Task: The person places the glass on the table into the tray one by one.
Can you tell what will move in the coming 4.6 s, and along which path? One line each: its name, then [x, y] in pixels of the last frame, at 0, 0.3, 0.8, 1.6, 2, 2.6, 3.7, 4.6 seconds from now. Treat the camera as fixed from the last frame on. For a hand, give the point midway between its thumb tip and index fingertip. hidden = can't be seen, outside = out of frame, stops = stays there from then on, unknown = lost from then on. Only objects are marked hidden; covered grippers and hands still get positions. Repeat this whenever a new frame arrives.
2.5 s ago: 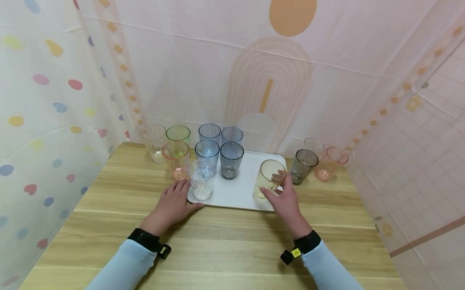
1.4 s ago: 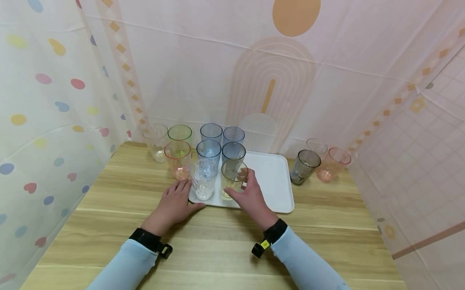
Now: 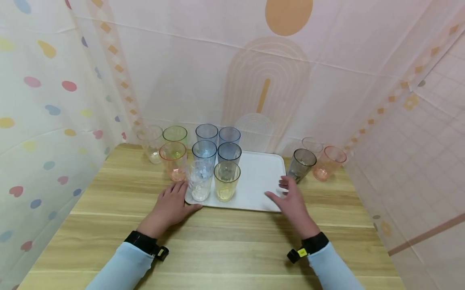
dark smoky gray glass: [301, 165] [301, 165] [301, 165] [302, 165] [297, 161] [268, 153] [251, 147] [251, 147]
right hand: [262, 183] [284, 183] [291, 170] [290, 166] [285, 161] [257, 153] [241, 147] [249, 151]

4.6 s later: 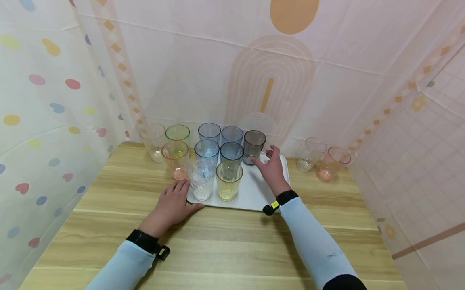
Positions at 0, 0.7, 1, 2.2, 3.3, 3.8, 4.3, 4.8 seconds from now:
pink glass: [333, 164] [333, 164] [333, 164] [334, 166] [276, 165] [260, 163] [254, 166] [254, 166]
right hand: [251, 151] [306, 175] [321, 174] [326, 161] [269, 161] [253, 158] [247, 161] [246, 161]

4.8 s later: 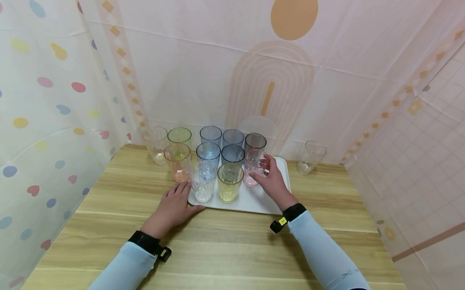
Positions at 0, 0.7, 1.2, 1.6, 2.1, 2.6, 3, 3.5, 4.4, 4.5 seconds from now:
clear glass: [311, 157] [311, 157] [311, 157] [311, 158] [308, 164] [291, 179] [269, 187] [258, 187] stops
right hand: [246, 163] [296, 162] [305, 148] [303, 149] [300, 155] [281, 170] [259, 178] [248, 179] [250, 181] [254, 184]

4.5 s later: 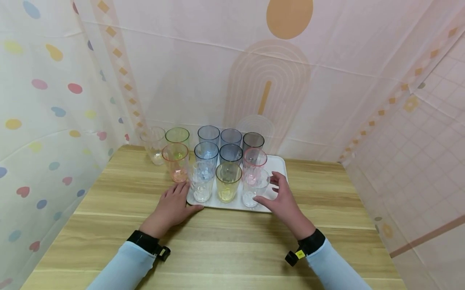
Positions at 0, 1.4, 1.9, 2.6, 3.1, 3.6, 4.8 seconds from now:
pink glass: [177, 163] [177, 163] [177, 163] [165, 175] [174, 202] [219, 217] [255, 221]
left hand: [186, 193] [165, 183] [163, 156] [154, 165] [164, 195] [206, 210] [213, 212]
right hand: [252, 184] [282, 211] [283, 214] [285, 215] [281, 213] [263, 213] [243, 217]

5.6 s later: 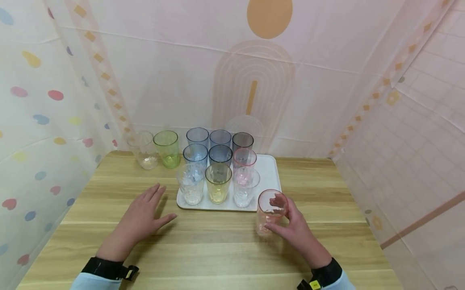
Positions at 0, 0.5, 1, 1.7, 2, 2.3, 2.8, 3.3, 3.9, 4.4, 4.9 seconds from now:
pink glass: [271, 212] [276, 172] [270, 152] [266, 149] stops
left hand: [161, 199] [160, 197] [160, 196] [158, 195] [158, 196] [158, 195] [156, 196] [156, 196] [155, 196] [130, 165] [129, 145]
right hand: [259, 207] [264, 170] [259, 148] [255, 146] [254, 148] [254, 148] [258, 153] [270, 182] [276, 209] [275, 212] [274, 213]

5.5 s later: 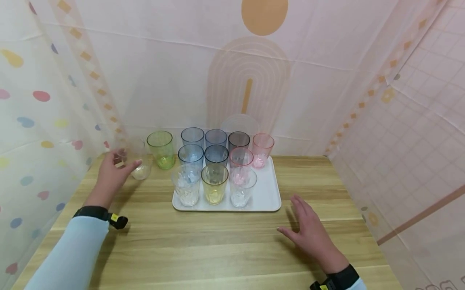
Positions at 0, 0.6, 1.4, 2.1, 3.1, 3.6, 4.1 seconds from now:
clear glass: [135, 160] [139, 202] [209, 221] [233, 224] [262, 220] [274, 191] [270, 168]
left hand: [123, 155] [129, 198] [196, 219] [221, 224] [148, 207] stops
right hand: [273, 211] [275, 210] [244, 215] [221, 225] [250, 218] [262, 189] [259, 164]

